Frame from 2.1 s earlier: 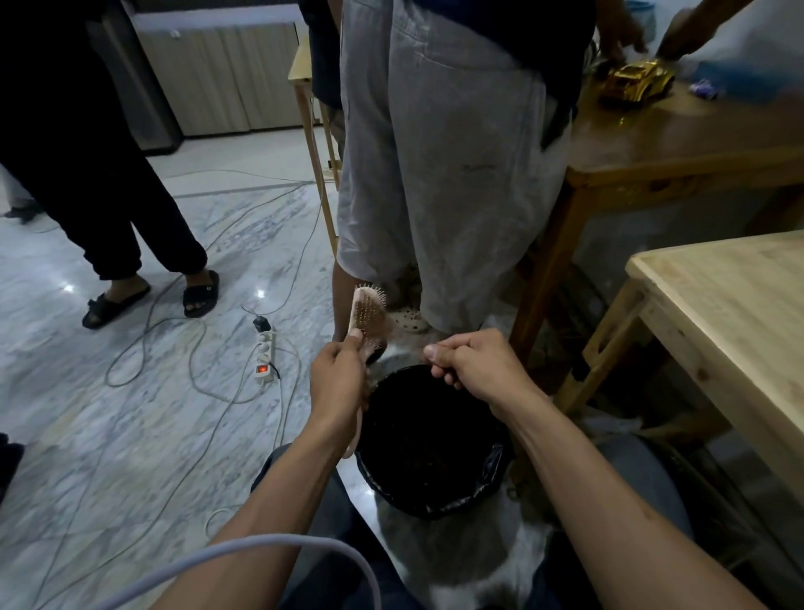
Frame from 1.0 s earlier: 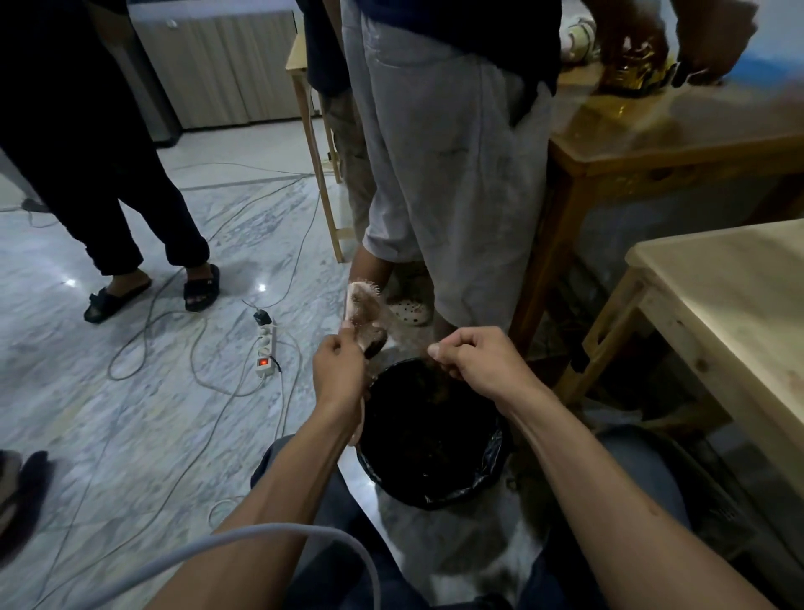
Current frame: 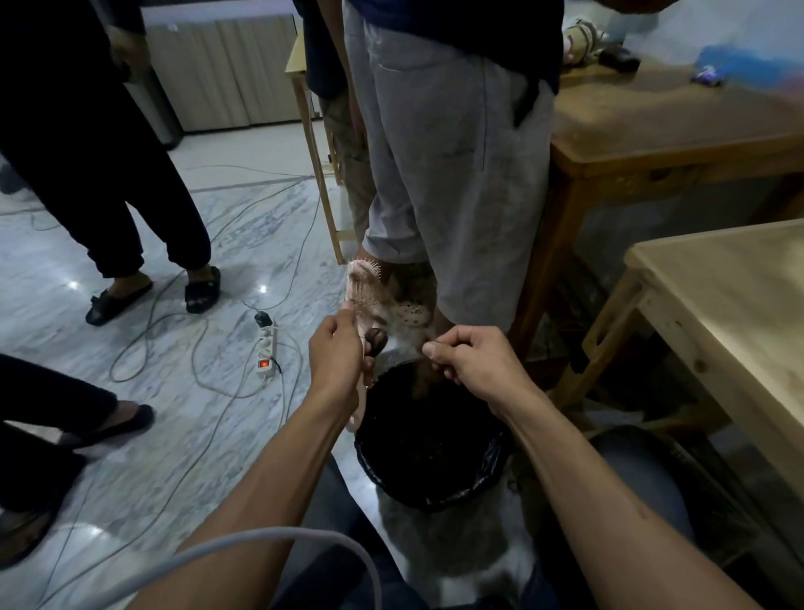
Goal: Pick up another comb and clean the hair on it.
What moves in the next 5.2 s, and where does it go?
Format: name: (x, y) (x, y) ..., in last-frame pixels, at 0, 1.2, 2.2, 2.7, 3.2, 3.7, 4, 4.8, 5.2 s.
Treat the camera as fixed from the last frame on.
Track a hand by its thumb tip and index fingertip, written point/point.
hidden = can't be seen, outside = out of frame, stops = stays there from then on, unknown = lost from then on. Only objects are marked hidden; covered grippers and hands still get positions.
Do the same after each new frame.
pale pink hairbrush: (359, 327) (411, 318) (367, 315) (357, 317) (369, 328) (413, 324) (418, 327) (400, 326) (423, 326)
clump of brown hair: (417, 358) (412, 394) (430, 452) stops
left hand: (343, 303)/(361, 324) (408, 305)/(411, 330) (359, 301)/(369, 325) (346, 298)/(362, 319) (356, 332)/(369, 342) (398, 351)/(415, 320) (404, 360)/(428, 329) (385, 340)/(398, 323) (397, 340)/(408, 326)
right hand: (423, 344)/(428, 358) (426, 330)/(425, 322) (440, 330)/(452, 321) (436, 324)/(432, 335) (463, 346)/(448, 323) (419, 315)/(421, 328) (428, 321)/(427, 334) (450, 315)/(450, 313) (427, 321)/(424, 335)

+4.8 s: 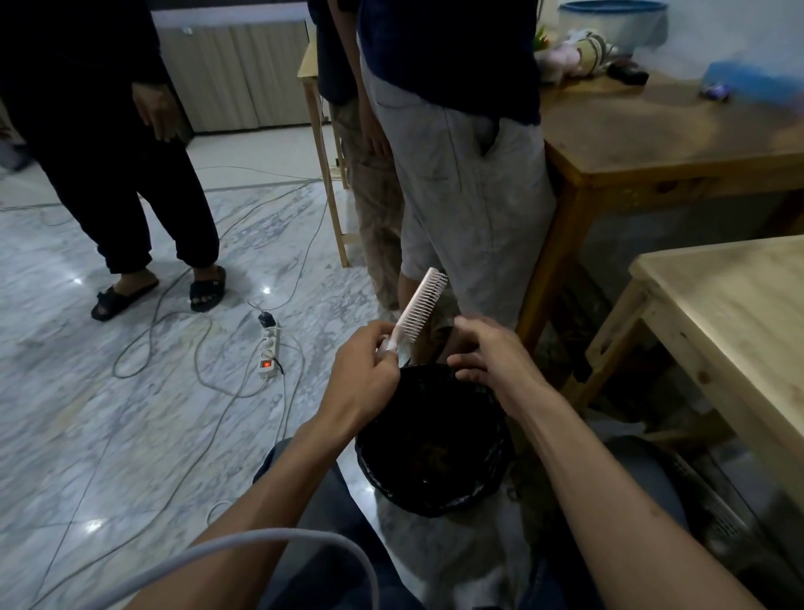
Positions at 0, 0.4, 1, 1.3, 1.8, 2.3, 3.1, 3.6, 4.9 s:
pale pink hairbrush: (404, 330) (428, 330) (378, 332) (386, 323) (398, 329) (411, 333) (422, 320) (369, 319) (408, 323)
left hand: (390, 343)/(403, 326) (402, 343)/(413, 329) (364, 342)/(372, 334) (367, 334)/(376, 325) (377, 338)/(387, 333) (388, 342)/(398, 335) (401, 332)/(413, 317) (349, 346)/(360, 316) (393, 346)/(397, 323)
right hand: (455, 320)/(455, 317) (432, 325)/(428, 339) (458, 339)/(446, 339) (461, 347)/(455, 329) (470, 298)/(468, 298) (439, 321)/(432, 339) (416, 334)/(408, 333) (450, 321)/(441, 326) (417, 316)/(413, 332)

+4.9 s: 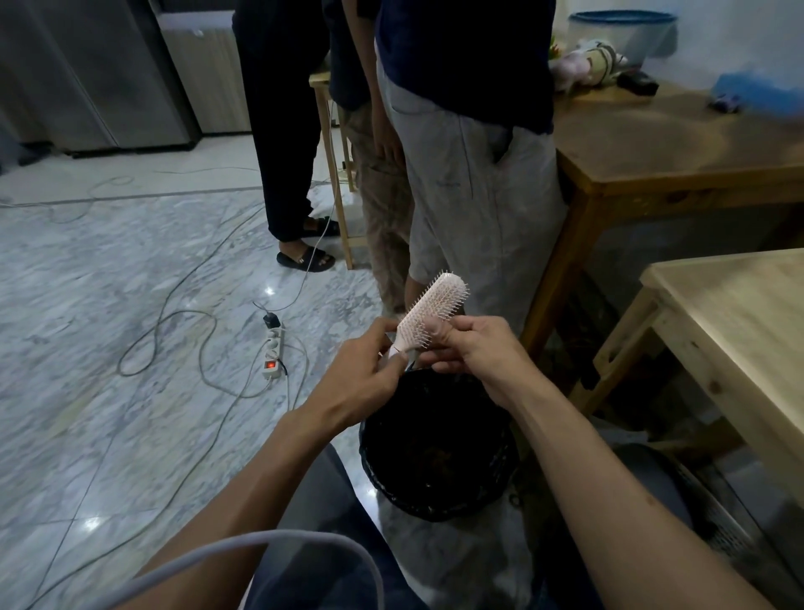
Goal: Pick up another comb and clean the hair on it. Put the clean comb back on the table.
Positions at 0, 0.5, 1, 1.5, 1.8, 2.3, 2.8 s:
pale pink hairbrush: (417, 327) (408, 322) (504, 286) outside outside outside outside
left hand: (402, 349)/(406, 327) (398, 346)/(394, 325) (492, 320)/(491, 283) outside outside outside outside
right hand: (427, 320)/(422, 335) (468, 339)/(463, 326) (543, 262)/(537, 262) outside outside outside outside

